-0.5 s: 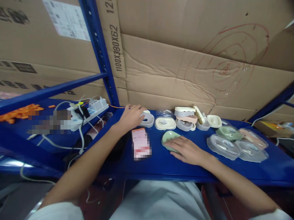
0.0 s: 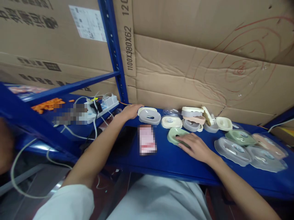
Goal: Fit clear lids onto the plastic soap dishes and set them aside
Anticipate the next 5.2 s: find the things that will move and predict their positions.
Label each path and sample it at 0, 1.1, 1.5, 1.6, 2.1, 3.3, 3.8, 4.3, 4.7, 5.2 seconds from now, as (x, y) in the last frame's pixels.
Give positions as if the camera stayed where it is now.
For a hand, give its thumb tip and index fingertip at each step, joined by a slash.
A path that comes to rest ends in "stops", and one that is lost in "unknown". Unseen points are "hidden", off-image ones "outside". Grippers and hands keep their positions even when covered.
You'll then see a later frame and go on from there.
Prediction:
green slotted soap dish: (178, 136) (181, 137) (189, 125) (182, 129) (175, 138) (178, 139) (177, 140) (175, 138) (175, 138) (183, 143)
cream soap dish base: (146, 111) (146, 99) (175, 134) (179, 141) (176, 146) (176, 144) (175, 145) hidden hidden hidden
clear plastic lid: (171, 112) (171, 112) (171, 112) (171, 112) (171, 112) (169, 110) (166, 111) (175, 136) (175, 136) (183, 140)
left hand: (138, 113)/(145, 108) (139, 103)/(142, 102) (163, 133)/(165, 134) (165, 141)/(167, 141) (164, 144)/(170, 136) (167, 144)/(167, 140) (167, 143)/(167, 140) (168, 145)/(167, 132) (168, 146)/(172, 130) (168, 144)/(176, 131)
right hand: (180, 145)/(175, 140) (182, 144)/(177, 140) (194, 132)/(191, 126) (188, 136)/(184, 130) (174, 149)/(171, 137) (164, 113)/(168, 108) (162, 110)/(162, 104) (178, 143)/(178, 133) (176, 147)/(172, 135) (188, 153)/(187, 137)

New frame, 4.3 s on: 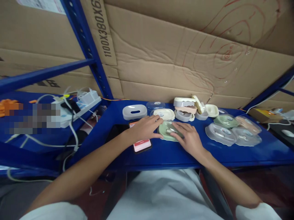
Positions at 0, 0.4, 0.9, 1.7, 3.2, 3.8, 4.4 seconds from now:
green slotted soap dish: (169, 131) (170, 130) (177, 134) hidden (247, 125) stops
clear plastic lid: (169, 128) (170, 128) (178, 132) hidden (248, 123) stops
gray slotted soap dish: (135, 112) (135, 112) (135, 112) (138, 111) (146, 111) (158, 117) (165, 118)
clear plastic lid: (160, 114) (160, 114) (160, 114) (160, 114) (166, 108) (168, 114) (164, 115)
cream soap dish base: (164, 114) (164, 114) (164, 114) (164, 114) (164, 114) (164, 114) (168, 124)
left hand: (163, 138)/(161, 125) (163, 139)/(166, 122) (163, 137)/(170, 123) (150, 118)/(152, 111) (147, 112)/(149, 110) (153, 124)/(156, 117) (155, 122)/(160, 122)
right hand: (173, 134)/(171, 125) (171, 139)/(166, 128) (183, 143)/(181, 128) unknown

